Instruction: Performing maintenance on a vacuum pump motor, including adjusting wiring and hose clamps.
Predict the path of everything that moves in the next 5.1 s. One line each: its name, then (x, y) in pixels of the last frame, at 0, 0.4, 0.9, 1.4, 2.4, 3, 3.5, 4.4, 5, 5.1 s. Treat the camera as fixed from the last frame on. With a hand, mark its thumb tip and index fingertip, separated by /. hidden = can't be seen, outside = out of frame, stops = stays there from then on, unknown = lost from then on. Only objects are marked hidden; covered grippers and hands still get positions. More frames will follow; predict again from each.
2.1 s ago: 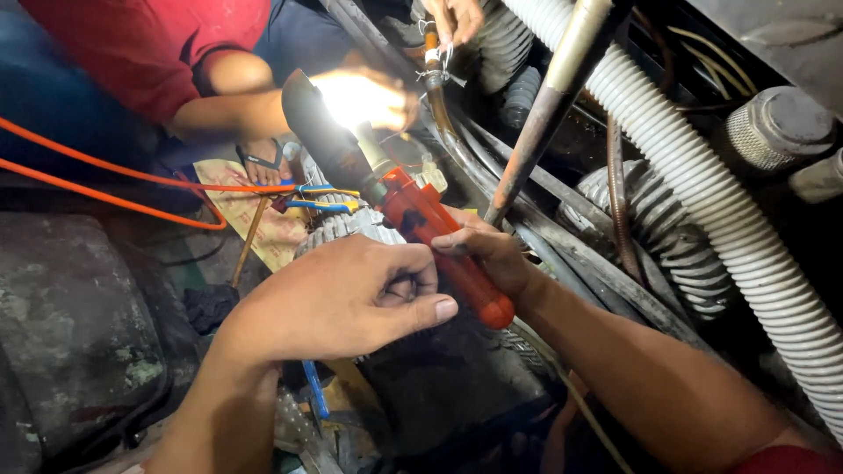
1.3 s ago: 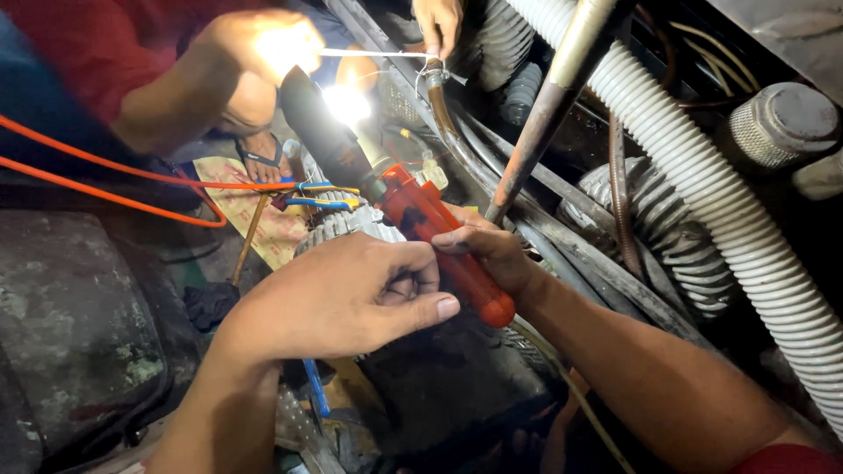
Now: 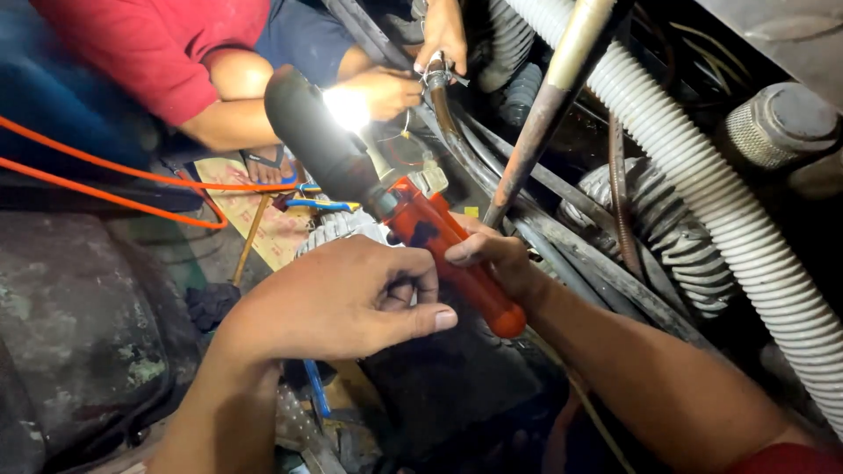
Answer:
work light with orange handle: (399, 204) (395, 204) (397, 205) (395, 195) (440, 199) (417, 210) (405, 209) stops
left hand: (436, 326)/(414, 312) (437, 325)/(416, 310) (440, 325)/(415, 313) (423, 324)/(399, 326) (407, 350)/(386, 356) (436, 357)/(410, 349) (432, 358)/(398, 348) (433, 364)/(405, 349) stops
right hand: (460, 254)/(432, 240) (454, 254)/(429, 243) (456, 257)/(423, 242) (438, 254)/(395, 222) (459, 275)/(433, 253) (447, 273)/(422, 264) (435, 276)/(421, 266) (442, 275)/(420, 267) (447, 278)/(426, 264) (446, 278)/(432, 266)

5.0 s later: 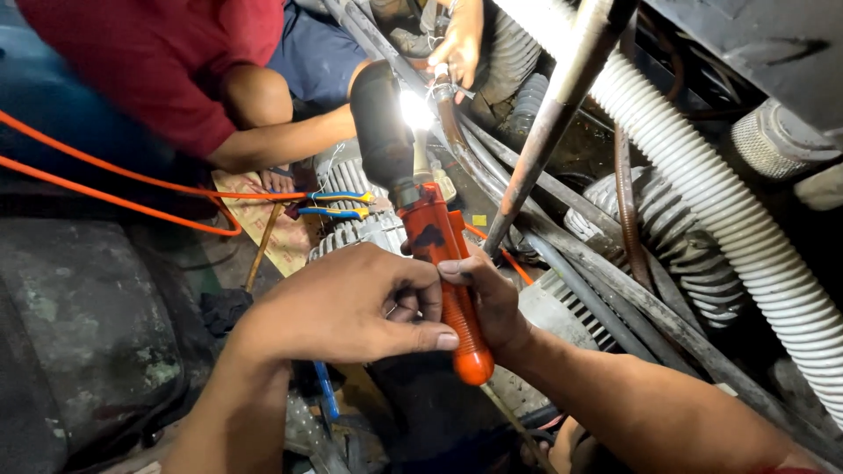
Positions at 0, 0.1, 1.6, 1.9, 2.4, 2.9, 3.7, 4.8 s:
right hand: (454, 272)/(435, 259) (454, 272)/(441, 260) (464, 288)/(465, 264) (467, 286)/(464, 270) (453, 281)/(436, 279) (443, 298)/(433, 287) (443, 284)/(437, 280) (440, 304)/(435, 290)

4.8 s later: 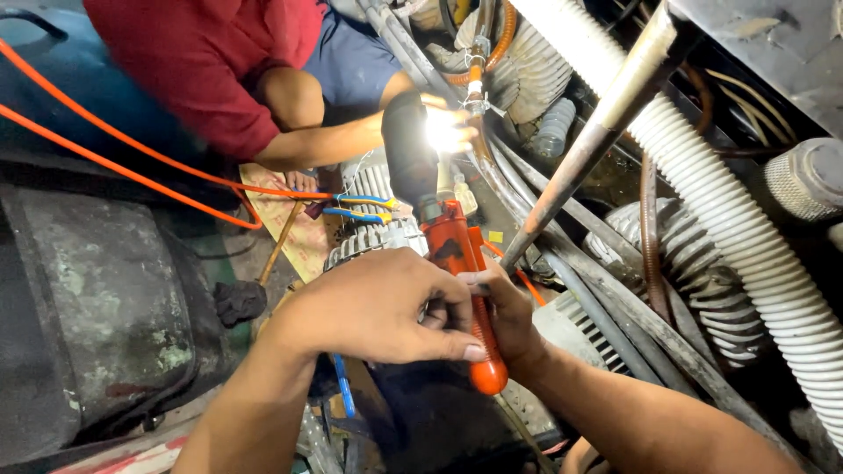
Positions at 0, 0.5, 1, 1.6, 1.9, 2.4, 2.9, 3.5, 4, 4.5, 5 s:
right hand: (460, 308)/(457, 294) (467, 301)/(459, 292) (471, 303)/(464, 287) (465, 302)/(459, 292) (459, 309)/(459, 296) (463, 307)/(458, 296) (463, 315)/(465, 288) (470, 310)/(465, 296) (468, 310)/(463, 300) (462, 312)/(457, 298) (473, 295)/(459, 289)

